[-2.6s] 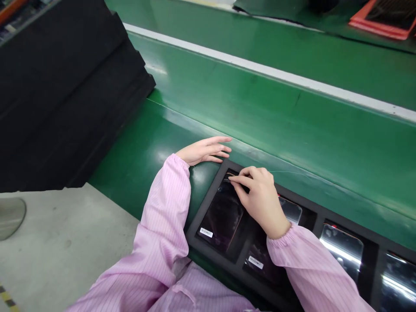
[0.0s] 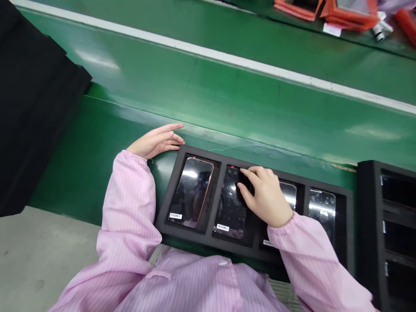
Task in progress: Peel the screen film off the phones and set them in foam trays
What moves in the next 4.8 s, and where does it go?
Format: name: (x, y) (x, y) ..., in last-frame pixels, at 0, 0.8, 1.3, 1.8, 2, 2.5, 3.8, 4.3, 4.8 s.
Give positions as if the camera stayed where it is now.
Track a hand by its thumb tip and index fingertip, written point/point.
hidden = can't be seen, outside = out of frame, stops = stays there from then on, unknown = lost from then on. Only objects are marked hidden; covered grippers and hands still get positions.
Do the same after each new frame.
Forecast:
clear screen film with red tab: (232, 202) (233, 206) (230, 206) (224, 208) (228, 203) (224, 208) stops
clear screen film with red tab: (285, 204) (285, 204) (285, 204) (285, 204) (285, 204) (276, 220) (270, 224) (285, 228) (254, 240)
left hand: (176, 132)/(183, 125) (175, 133)/(182, 125) (174, 133)/(181, 125) (174, 134)/(181, 126) (174, 135)/(181, 126) (174, 137)/(180, 128) (179, 138)/(180, 129) (189, 151)/(184, 131) (189, 153)/(178, 130)
right hand: (242, 181)/(241, 170) (251, 182)/(251, 188) (251, 184)/(252, 181) (232, 190)/(229, 187) (243, 186)/(238, 179) (284, 194)/(282, 184) (285, 238)/(269, 237) (292, 206)/(279, 196) (273, 273)/(260, 244)

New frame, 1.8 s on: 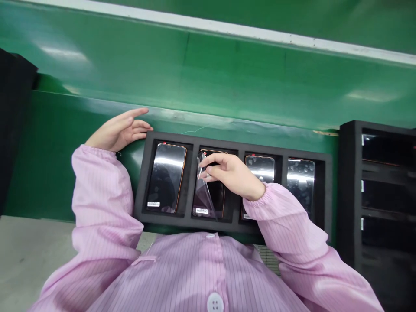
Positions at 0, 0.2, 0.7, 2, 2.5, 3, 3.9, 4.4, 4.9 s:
clear screen film with red tab: (259, 175) (259, 175) (258, 194) (248, 197) (266, 200) (236, 215) (251, 197) (248, 198) (257, 194)
left hand: (135, 118)/(147, 110) (136, 119)/(147, 110) (137, 121)/(146, 111) (142, 122)/(146, 113) (153, 135)/(149, 114) (154, 137)/(145, 114) (153, 131)/(144, 114) stops
right hand: (204, 169)/(200, 167) (215, 163)/(209, 156) (263, 167)/(261, 157) (258, 208)/(241, 209) (266, 177)/(254, 169) (250, 242)/(237, 217) (262, 205)/(262, 190) (258, 207)/(262, 193) (311, 177)/(306, 164)

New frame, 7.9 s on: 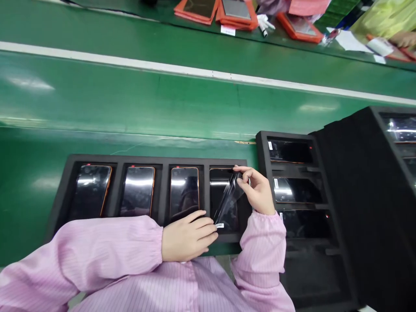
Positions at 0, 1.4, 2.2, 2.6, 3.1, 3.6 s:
clear screen film with red tab: (184, 192) (184, 192) (184, 192) (178, 182) hidden hidden
clear screen film with red tab: (228, 199) (220, 199) (222, 193) (226, 197) hidden hidden
orange-edged smartphone: (184, 192) (184, 192) (184, 192) (182, 197) (184, 202) (184, 203)
orange-edged smartphone: (222, 196) (222, 196) (222, 196) (231, 196) stops
left hand: (211, 248)/(217, 235) (212, 246)/(219, 225) (201, 216)/(204, 194) (196, 214)/(194, 204) (170, 212)/(180, 190) (154, 198)/(147, 172)
right hand: (238, 180)/(246, 185) (229, 179)/(219, 170) (222, 209)/(230, 191) (234, 210)/(239, 192) (217, 208)/(218, 195) (224, 213)/(231, 201)

